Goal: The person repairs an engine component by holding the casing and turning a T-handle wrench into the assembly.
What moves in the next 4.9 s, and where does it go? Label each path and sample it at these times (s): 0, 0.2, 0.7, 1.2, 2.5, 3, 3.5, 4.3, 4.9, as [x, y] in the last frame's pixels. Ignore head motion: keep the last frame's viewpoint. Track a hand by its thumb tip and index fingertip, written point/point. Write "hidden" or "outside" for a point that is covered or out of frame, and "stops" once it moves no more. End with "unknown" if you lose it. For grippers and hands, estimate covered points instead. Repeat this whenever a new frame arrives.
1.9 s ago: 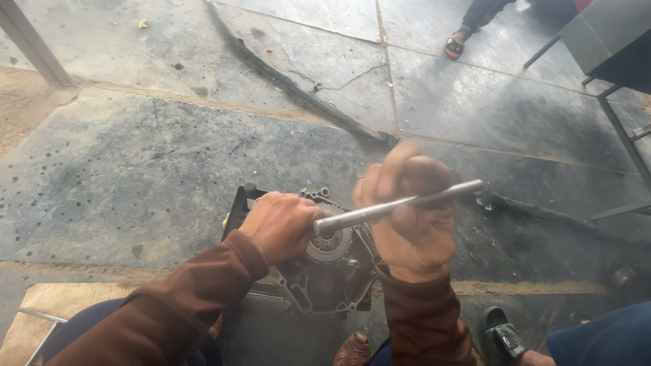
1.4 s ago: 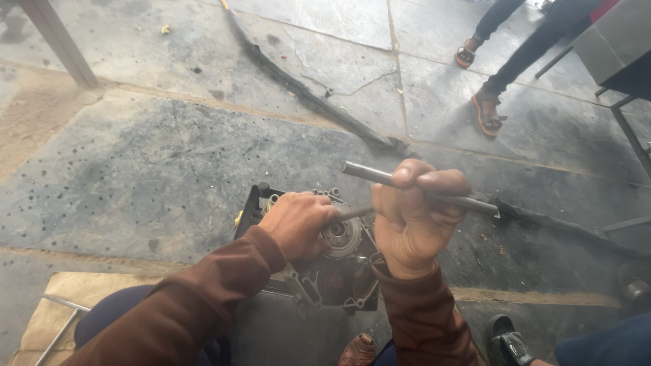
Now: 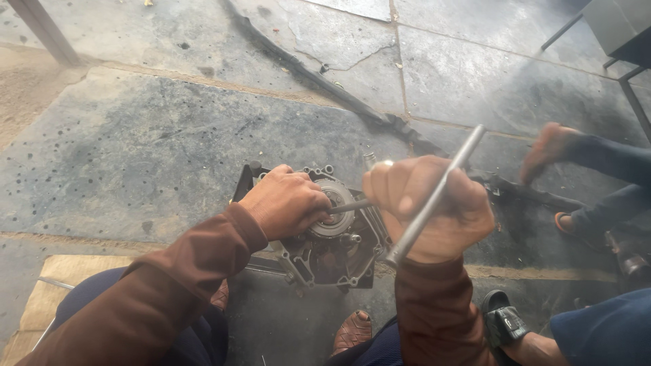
steel T-handle wrench: [405, 199] [399, 199] [391, 203] [386, 201] hidden hidden hidden [437, 218] [433, 196]
left hand: [326, 217]/[323, 213] [326, 226]/[327, 197] [321, 238]/[322, 197] [316, 238]/[327, 192] [351, 223]/[345, 217] [350, 234]/[354, 202] [331, 238]/[339, 196] [354, 219]/[346, 207] [344, 204]/[347, 194]
right hand: [463, 168]/[416, 206] [455, 185]/[423, 205] [441, 210]/[472, 190] [426, 203]/[452, 202] unknown

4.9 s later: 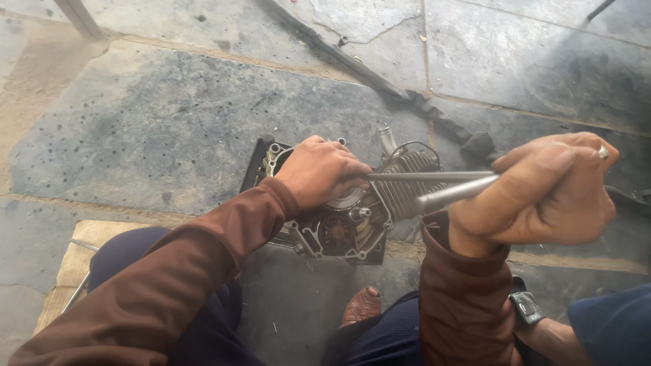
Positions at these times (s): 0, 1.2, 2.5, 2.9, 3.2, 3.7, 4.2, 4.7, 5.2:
steel T-handle wrench: [458, 177] [431, 153] [428, 154] [432, 150] [431, 148] [430, 161] [429, 156] [437, 157] [435, 155]
left hand: [362, 185]/[366, 175] [361, 202]/[361, 171] [331, 209]/[334, 172] [331, 213]/[352, 156] [335, 211]/[353, 168] [335, 213]/[340, 147] [332, 217]/[332, 159] [337, 217]/[344, 149] [339, 219]/[343, 160]
right hand: [569, 149]/[515, 167] [465, 142]/[444, 134] [445, 123]/[483, 150] [430, 112]/[469, 135] [438, 116]/[472, 134] [435, 129]/[456, 153] [489, 100]/[484, 143] [502, 102]/[488, 150] [504, 97]/[483, 148]

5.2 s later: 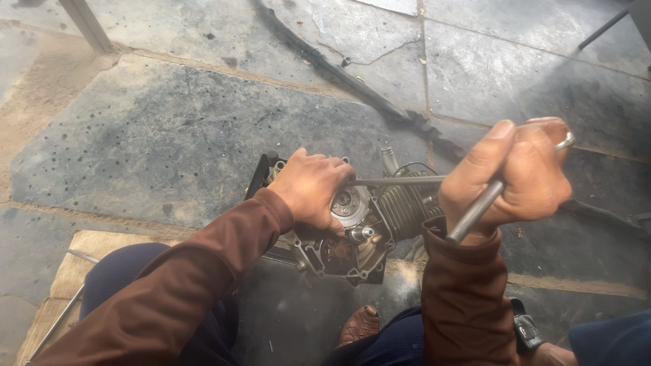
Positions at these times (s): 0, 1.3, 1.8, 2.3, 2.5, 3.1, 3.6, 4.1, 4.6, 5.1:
steel T-handle wrench: [442, 181] [426, 168] [426, 183] [402, 187] [405, 184] [411, 174] [407, 176] [419, 170] [426, 190] [412, 194]
left hand: [341, 238]/[347, 179] [341, 240]/[330, 190] [333, 239]/[340, 181] [336, 237]/[340, 178] [335, 236]/[342, 177] [338, 235]/[341, 177] [336, 234]/[338, 185] [339, 237]/[334, 191] [329, 239]/[336, 182] [328, 232]/[342, 176]
right hand: [512, 129]/[491, 177] [482, 123]/[475, 154] [467, 141]/[468, 175] [442, 143]/[438, 182] [449, 135]/[445, 172] [445, 132]/[446, 169] [442, 133]/[455, 166] [468, 132]/[466, 163] [470, 149]/[476, 184] [449, 148]/[455, 187]

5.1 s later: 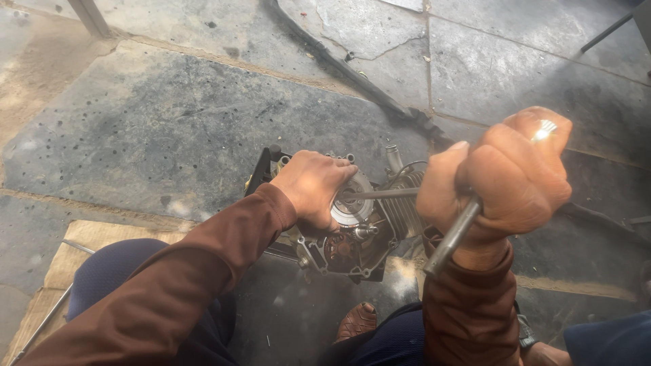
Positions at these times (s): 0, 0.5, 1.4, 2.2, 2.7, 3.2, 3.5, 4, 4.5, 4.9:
steel T-handle wrench: [427, 192] [420, 203] [417, 191] [430, 192] [440, 179] [418, 187] [424, 193] [434, 193] [436, 191] [441, 189]
left hand: [332, 228]/[348, 172] [331, 224]/[346, 174] [328, 236]/[335, 192] [335, 214]/[344, 207] [341, 207]/[347, 198] [337, 209]/[339, 207] [338, 210]/[339, 208] [342, 208]/[338, 207] [370, 217]/[381, 191] [402, 215]/[418, 196]
right hand: [468, 146]/[473, 186] [446, 161]/[457, 204] [482, 148]/[473, 181] [486, 149]/[472, 187] [467, 134]/[503, 136] [435, 119]/[457, 167] [437, 138]/[457, 192] [443, 163]/[468, 199] [431, 193]/[434, 177] [554, 209]/[485, 123]

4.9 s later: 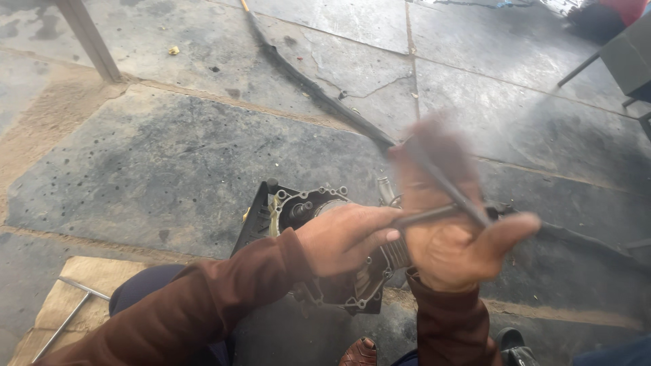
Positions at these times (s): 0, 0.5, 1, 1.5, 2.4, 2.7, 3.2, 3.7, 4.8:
steel T-handle wrench: [427, 213] [425, 215] [427, 219] [424, 209] [428, 217] [426, 203] [431, 200] [418, 210] [430, 225]
left hand: [395, 239]/[409, 221] [394, 250]/[380, 230] [378, 255]/[394, 228] [384, 240]/[382, 218] [383, 230]/[375, 218] [380, 232]/[387, 214] [382, 235]/[381, 214] [369, 234]/[361, 216] [331, 264]/[346, 211]
right hand: [525, 229]/[458, 155] [437, 207]/[420, 205] [407, 224]/[414, 209] [391, 222]/[400, 199] [387, 221]/[397, 197] [403, 214]/[410, 190] [400, 214]/[409, 188] [401, 219]/[401, 196] [516, 232]/[468, 169]

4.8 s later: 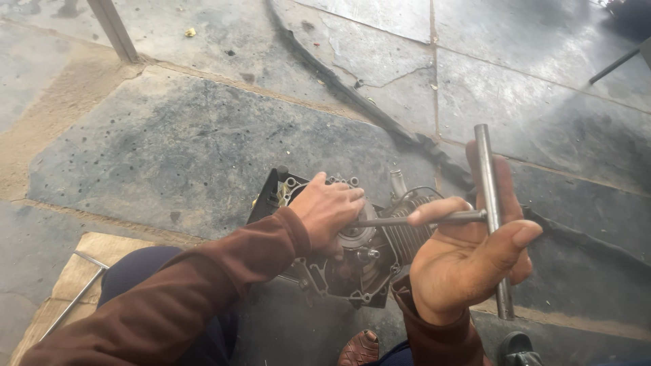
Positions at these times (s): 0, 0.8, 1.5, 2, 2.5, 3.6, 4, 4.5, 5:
steel T-handle wrench: [442, 219] [442, 214] [431, 224] [432, 223] [422, 213] [446, 203] [431, 192] [451, 201] [452, 204]
left hand: [337, 255]/[354, 202] [370, 248]/[388, 215] [376, 240]/[376, 228] [377, 237]/[384, 224] [388, 227]/[376, 213] [383, 230]/[390, 212] [386, 236]/[367, 207] [378, 230]/[380, 219] [380, 231]/[379, 215]
right hand: [535, 229]/[485, 161] [483, 168]/[435, 227] [466, 199]/[419, 210] [471, 192]/[424, 184] [394, 200]/[407, 178] [430, 196]/[424, 178] [403, 193]/[407, 173] [444, 194]/[427, 163] [420, 183]/[406, 171]

